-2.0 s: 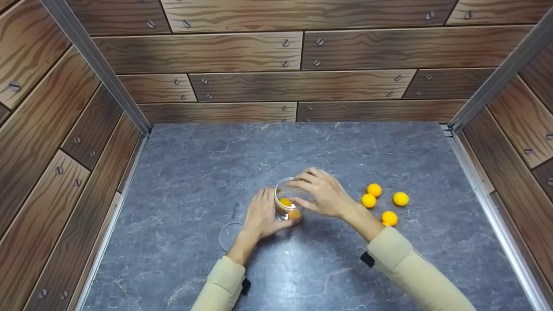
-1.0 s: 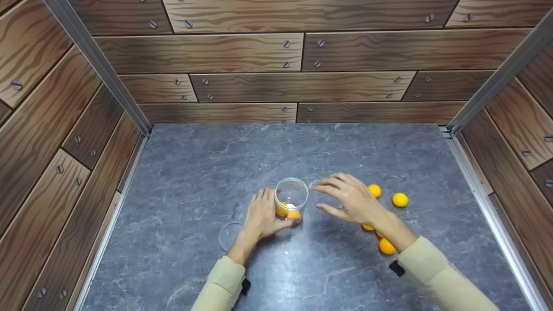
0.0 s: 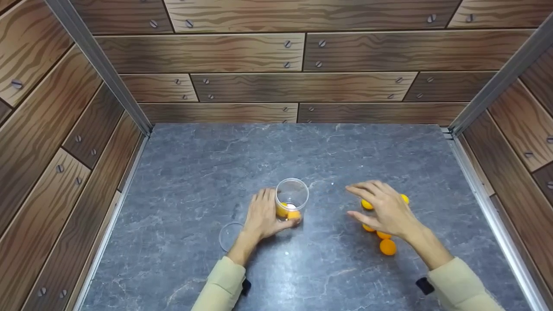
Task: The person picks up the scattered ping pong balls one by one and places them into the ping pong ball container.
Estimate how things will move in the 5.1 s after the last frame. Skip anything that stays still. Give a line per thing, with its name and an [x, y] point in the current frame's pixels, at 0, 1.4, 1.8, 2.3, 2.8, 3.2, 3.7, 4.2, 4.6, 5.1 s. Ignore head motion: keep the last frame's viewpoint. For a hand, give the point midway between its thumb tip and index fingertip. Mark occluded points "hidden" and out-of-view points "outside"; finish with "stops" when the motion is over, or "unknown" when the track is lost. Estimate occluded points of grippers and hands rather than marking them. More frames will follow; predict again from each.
orange ping pong ball with dark logo: [369, 225] [369, 225] [369, 225] [369, 225] [369, 224] [368, 224] [364, 223] [356, 216] [348, 208] [346, 193]
right hand: [353, 204] [371, 220] [372, 222] [373, 223] [372, 224] [371, 226] [367, 225] [361, 219] [352, 211] [350, 198]

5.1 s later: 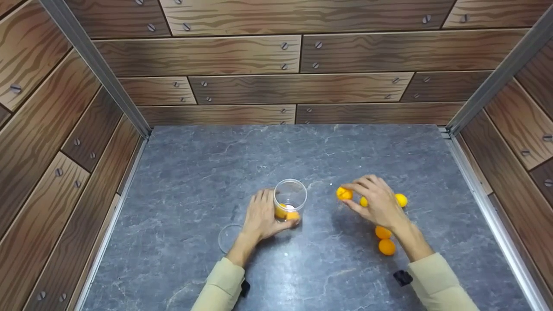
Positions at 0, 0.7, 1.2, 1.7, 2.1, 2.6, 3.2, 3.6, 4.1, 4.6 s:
orange ping pong ball with dark logo: [344, 194] [328, 184] [312, 186] [300, 188] [294, 191] [293, 192] [293, 204] stops
right hand: [349, 198] [334, 189] [319, 191] [306, 193] [300, 195] [299, 196] [297, 196] [298, 196] [302, 197] [314, 200]

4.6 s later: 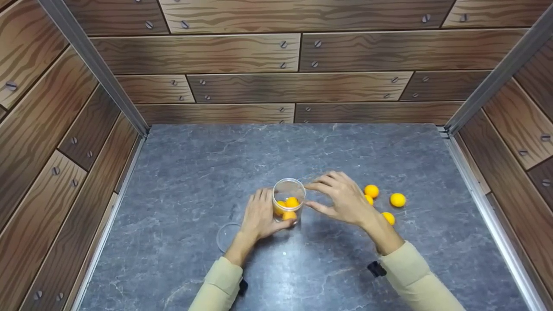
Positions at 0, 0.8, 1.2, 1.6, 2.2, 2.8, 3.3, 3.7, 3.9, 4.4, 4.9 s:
right hand: [313, 199] [340, 199] [354, 198] [360, 201] [368, 204] [370, 205] [369, 205] [369, 205] [369, 204] [367, 205] [363, 208]

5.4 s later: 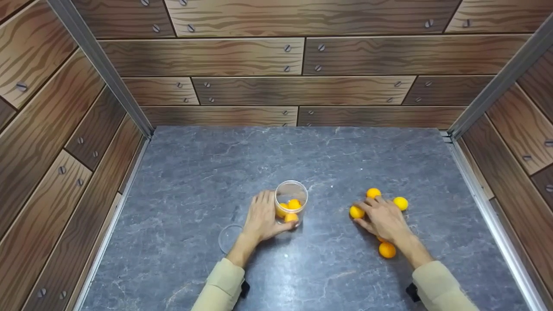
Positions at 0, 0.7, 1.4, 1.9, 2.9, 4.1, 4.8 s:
orange ping pong ball: [357, 212] [348, 209] [335, 205] [327, 201] [317, 193] [296, 191] [292, 193]
right hand: [359, 213] [350, 212] [338, 208] [331, 205] [321, 196] [302, 195] [298, 198]

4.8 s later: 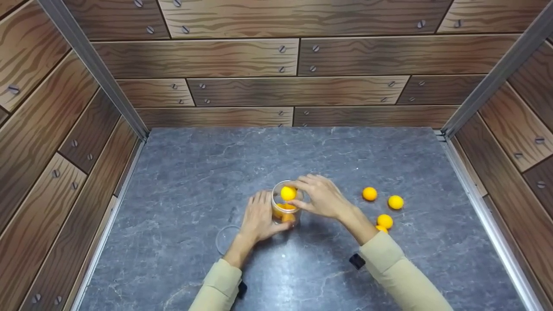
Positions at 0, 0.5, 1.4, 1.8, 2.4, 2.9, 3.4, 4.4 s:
orange ping pong ball: [289, 193] [287, 193] [293, 212] stops
right hand: [295, 198] [293, 198] [295, 198] [302, 197] [319, 200] [335, 198] [351, 193] [366, 194]

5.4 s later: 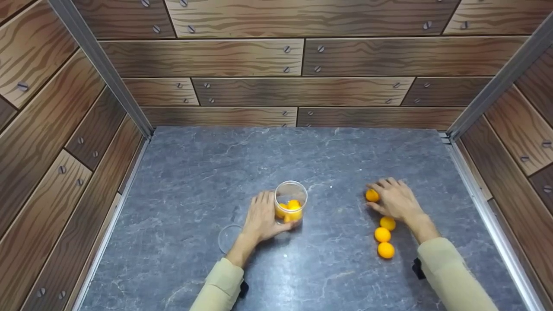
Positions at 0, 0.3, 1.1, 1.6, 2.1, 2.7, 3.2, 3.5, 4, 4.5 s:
orange ping pong ball: [372, 195] [372, 195] [372, 195] [371, 196] [369, 195] [363, 195] [355, 193] [349, 191] [341, 189] [332, 187]
right hand: [372, 197] [373, 198] [375, 198] [376, 199] [374, 199] [368, 198] [359, 196] [353, 195] [346, 193] [337, 191]

